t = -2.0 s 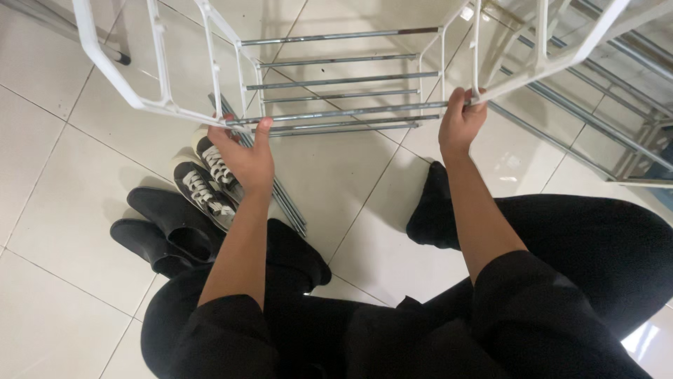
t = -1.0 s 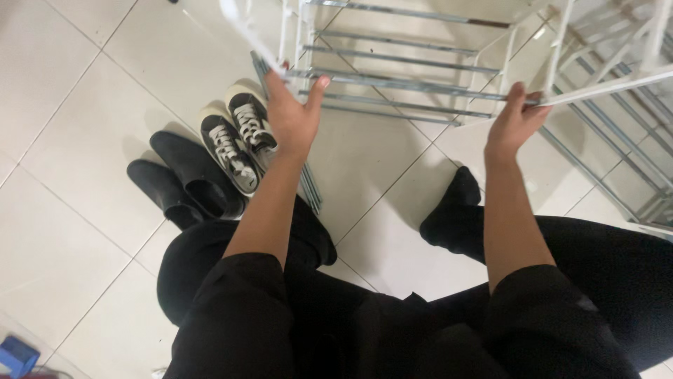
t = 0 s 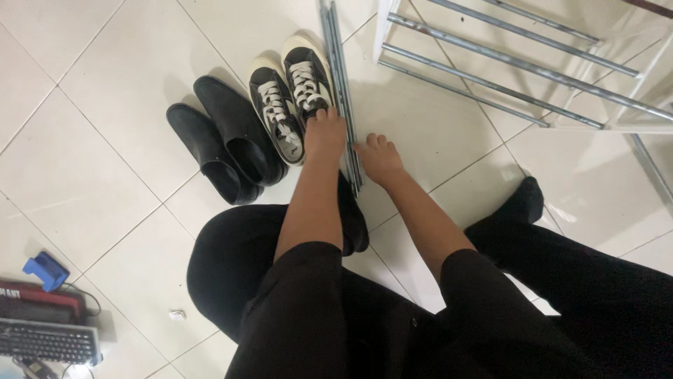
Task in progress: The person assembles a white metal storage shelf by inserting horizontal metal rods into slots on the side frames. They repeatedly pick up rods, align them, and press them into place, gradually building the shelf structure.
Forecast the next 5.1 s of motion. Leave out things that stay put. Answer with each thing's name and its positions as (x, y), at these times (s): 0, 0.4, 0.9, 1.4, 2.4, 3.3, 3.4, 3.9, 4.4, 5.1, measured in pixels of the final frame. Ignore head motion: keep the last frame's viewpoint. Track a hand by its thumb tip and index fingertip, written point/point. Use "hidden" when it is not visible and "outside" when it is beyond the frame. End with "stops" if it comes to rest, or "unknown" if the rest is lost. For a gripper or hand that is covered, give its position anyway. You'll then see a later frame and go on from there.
white shelf frame with metal rods: (515, 47) (515, 47) (515, 47) (515, 47) (515, 47) (518, 85) stops
metal rod: (346, 100) (364, 98) (439, 134) (606, 146) (560, 137) (573, 110) (558, 113) (567, 106) (569, 107) (557, 107)
left hand: (337, 132)/(335, 126) (341, 129)/(338, 120) (363, 107)/(370, 82) (437, 115)/(429, 80) (441, 125)/(407, 133) (399, 34)/(394, 14) (401, 37)/(397, 11) (404, 40)/(401, 26) (396, 51)/(393, 21) (398, 45)/(390, 20)
right hand: (365, 157)/(357, 146) (388, 157)/(387, 149) (497, 174)/(480, 150) (638, 161)/(664, 116) (570, 157)/(575, 155) (578, 122)/(572, 96) (559, 129)/(560, 109) (558, 114)/(565, 104) (503, 86)/(502, 70) (497, 87)/(499, 70)

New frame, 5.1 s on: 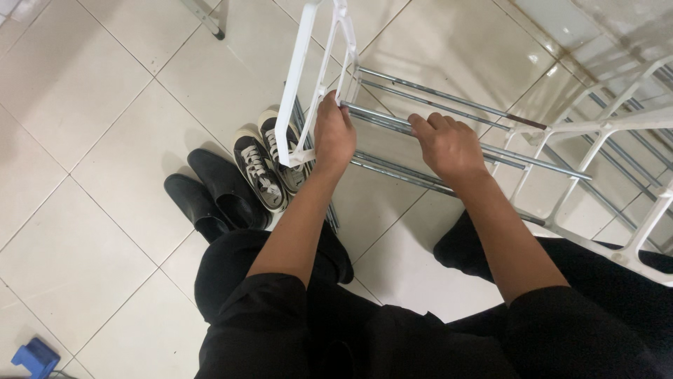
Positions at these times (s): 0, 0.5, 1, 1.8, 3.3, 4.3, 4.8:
white shelf frame with metal rods: (447, 128) (444, 130) (442, 130) (436, 135) stops
left hand: (343, 109)/(334, 92) (352, 114)/(337, 92) (355, 112)/(337, 93) (344, 116)/(340, 97) (343, 126)/(339, 100) stops
right hand: (417, 130)/(416, 119) (418, 130)/(416, 121) (414, 126)/(415, 119) (409, 124)/(405, 130) (374, 124)/(386, 123) (388, 131)/(406, 131) (392, 119)/(409, 137)

